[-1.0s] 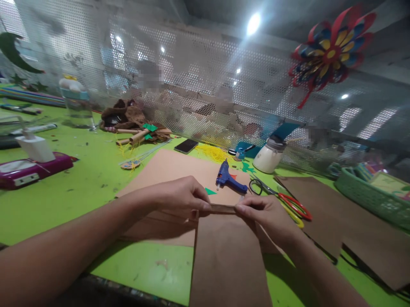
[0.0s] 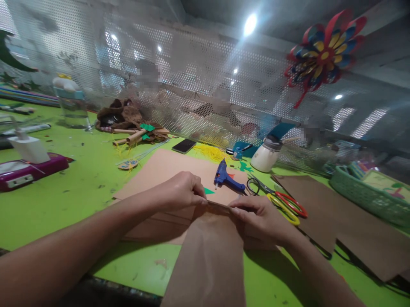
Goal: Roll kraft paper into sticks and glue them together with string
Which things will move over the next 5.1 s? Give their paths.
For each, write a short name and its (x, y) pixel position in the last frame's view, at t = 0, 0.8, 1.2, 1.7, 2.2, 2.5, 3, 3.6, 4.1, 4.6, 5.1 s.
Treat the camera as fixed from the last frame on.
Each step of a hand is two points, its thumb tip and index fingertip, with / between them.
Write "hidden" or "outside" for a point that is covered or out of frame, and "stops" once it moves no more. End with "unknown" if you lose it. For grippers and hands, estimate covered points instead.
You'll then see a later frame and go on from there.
brown kraft paper strip: (209, 256) (212, 268) (211, 269) (205, 267) (208, 256) (211, 247) (234, 258) (243, 265) (216, 269) (213, 261) (213, 260)
left hand: (205, 205)/(206, 206) (215, 209)/(214, 216) (217, 208)/(213, 215) (214, 206)/(210, 212) (209, 202)/(203, 206) (210, 191)/(210, 196) (229, 225)/(230, 223) (234, 243)/(232, 249) (223, 205)/(221, 213) (216, 206)/(214, 210) (220, 203)/(216, 208)
right hand: (235, 212)/(228, 215) (226, 213)/(225, 220) (227, 213)/(224, 221) (234, 214)/(231, 221) (238, 208)/(232, 209) (249, 193)/(240, 189) (238, 225)/(234, 220) (240, 237)/(238, 236) (226, 222)/(223, 228) (230, 214)/(226, 211) (234, 212)/(224, 211)

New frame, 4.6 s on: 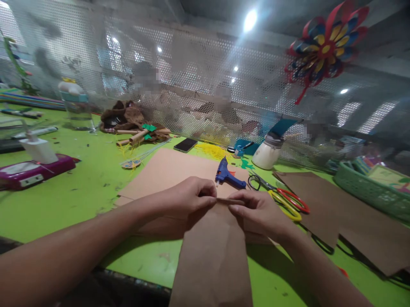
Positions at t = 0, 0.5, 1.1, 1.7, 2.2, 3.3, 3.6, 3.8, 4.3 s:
brown kraft paper strip: (214, 254) (213, 253) (215, 254) (210, 251) (210, 249) (216, 250) (217, 249) (217, 252) (223, 256)
left hand: (217, 201)/(214, 206) (220, 199)/(216, 204) (222, 207)/(215, 216) (217, 206)/(215, 216) (220, 202)/(215, 210) (225, 208)/(210, 220) (217, 209)/(208, 217) (211, 209)/(204, 218) (214, 208)/(207, 215)
right hand: (230, 210)/(226, 206) (234, 207)/(224, 207) (231, 207)/(221, 206) (232, 208)/(227, 212) (237, 206)/(230, 208) (235, 205)/(229, 207) (236, 204)/(230, 208) (235, 206)/(230, 214) (231, 207)/(229, 216)

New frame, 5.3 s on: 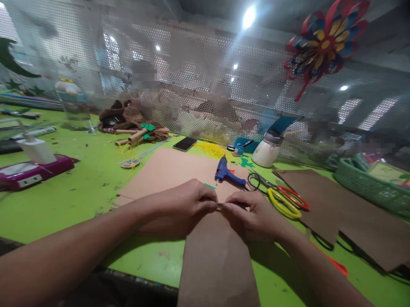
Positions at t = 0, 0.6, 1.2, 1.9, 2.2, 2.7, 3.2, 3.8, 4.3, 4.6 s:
brown kraft paper strip: (217, 258) (224, 256) (229, 246) (174, 237) (213, 260) (203, 251) (211, 253) (212, 254) (214, 254) (222, 255)
left hand: (217, 208)/(212, 217) (211, 204)/(201, 211) (215, 195)/(214, 200) (224, 207)/(227, 211) (224, 188)/(225, 201) (216, 194)/(212, 193) (212, 193)/(215, 193) (213, 196)/(215, 200) (209, 203)/(215, 206) (221, 200)/(220, 213)
right hand: (227, 206)/(227, 217) (236, 204)/(236, 209) (253, 188)/(240, 192) (238, 215)/(234, 214) (230, 216)/(234, 227) (224, 203)/(223, 200) (227, 199)/(222, 199) (226, 201)/(220, 194) (231, 203)/(222, 199) (232, 204)/(220, 202)

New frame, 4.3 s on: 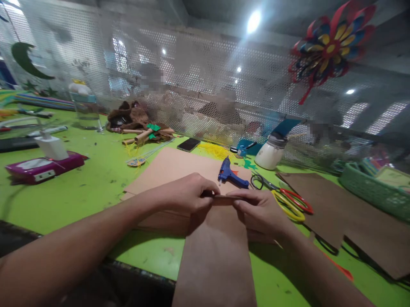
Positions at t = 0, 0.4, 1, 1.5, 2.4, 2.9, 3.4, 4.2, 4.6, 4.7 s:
brown kraft paper strip: (217, 252) (225, 252) (225, 251) (221, 247) (223, 237) (221, 247) (225, 242) (219, 248) (213, 246) (214, 248)
left hand: (212, 201)/(218, 205) (225, 198)/(223, 212) (228, 198)/(226, 211) (225, 199)/(218, 210) (222, 202)/(222, 211) (221, 204)/(216, 214) (218, 202)/(217, 209) (224, 206)/(223, 215) (216, 208)/(213, 213) (213, 206)/(209, 212)
right hand: (234, 202)/(225, 199) (235, 203)/(223, 201) (235, 201)/(226, 195) (234, 203)/(231, 202) (240, 205)/(237, 204) (235, 206)/(233, 207) (239, 202)/(238, 208) (230, 204)/(229, 211) (233, 206)/(230, 211) (236, 205)/(233, 211)

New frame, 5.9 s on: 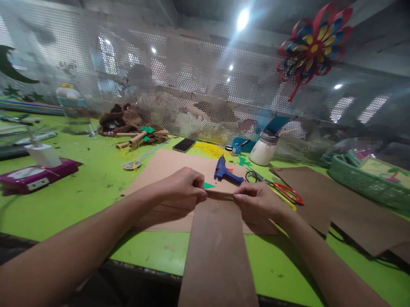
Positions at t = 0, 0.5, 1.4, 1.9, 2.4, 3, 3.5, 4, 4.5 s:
brown kraft paper strip: (218, 250) (215, 244) (266, 242) (214, 251) (217, 246) (220, 248) (211, 249) (212, 245) (218, 242)
left hand: (203, 196)/(199, 197) (210, 186)/(203, 190) (226, 206)/(223, 215) (227, 211)/(222, 214) (218, 198)/(216, 202) (226, 198)/(218, 209) (221, 205)/(215, 212) (218, 201)/(218, 208) (224, 201)/(220, 206)
right hand: (234, 198)/(236, 202) (237, 193)/(237, 197) (236, 205)/(233, 204) (230, 202)/(223, 209) (229, 202)/(225, 197) (231, 199)/(223, 200) (228, 204)/(222, 203) (232, 197)/(226, 207) (232, 198)/(226, 202)

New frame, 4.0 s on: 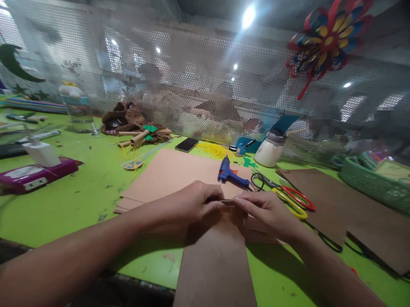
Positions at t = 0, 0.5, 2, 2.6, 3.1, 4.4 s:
brown kraft paper strip: (215, 256) (223, 254) (232, 253) (235, 255) (231, 261) (245, 261)
left hand: (223, 206)/(222, 214) (230, 207)/(225, 211) (227, 209)/(218, 218) (221, 206)/(213, 215) (229, 204)/(226, 211) (220, 204)/(209, 212)
right hand: (237, 202)/(230, 212) (238, 203)/(231, 207) (236, 201)/(237, 206) (237, 203)/(234, 205) (230, 201)/(232, 206) (242, 192)/(248, 201)

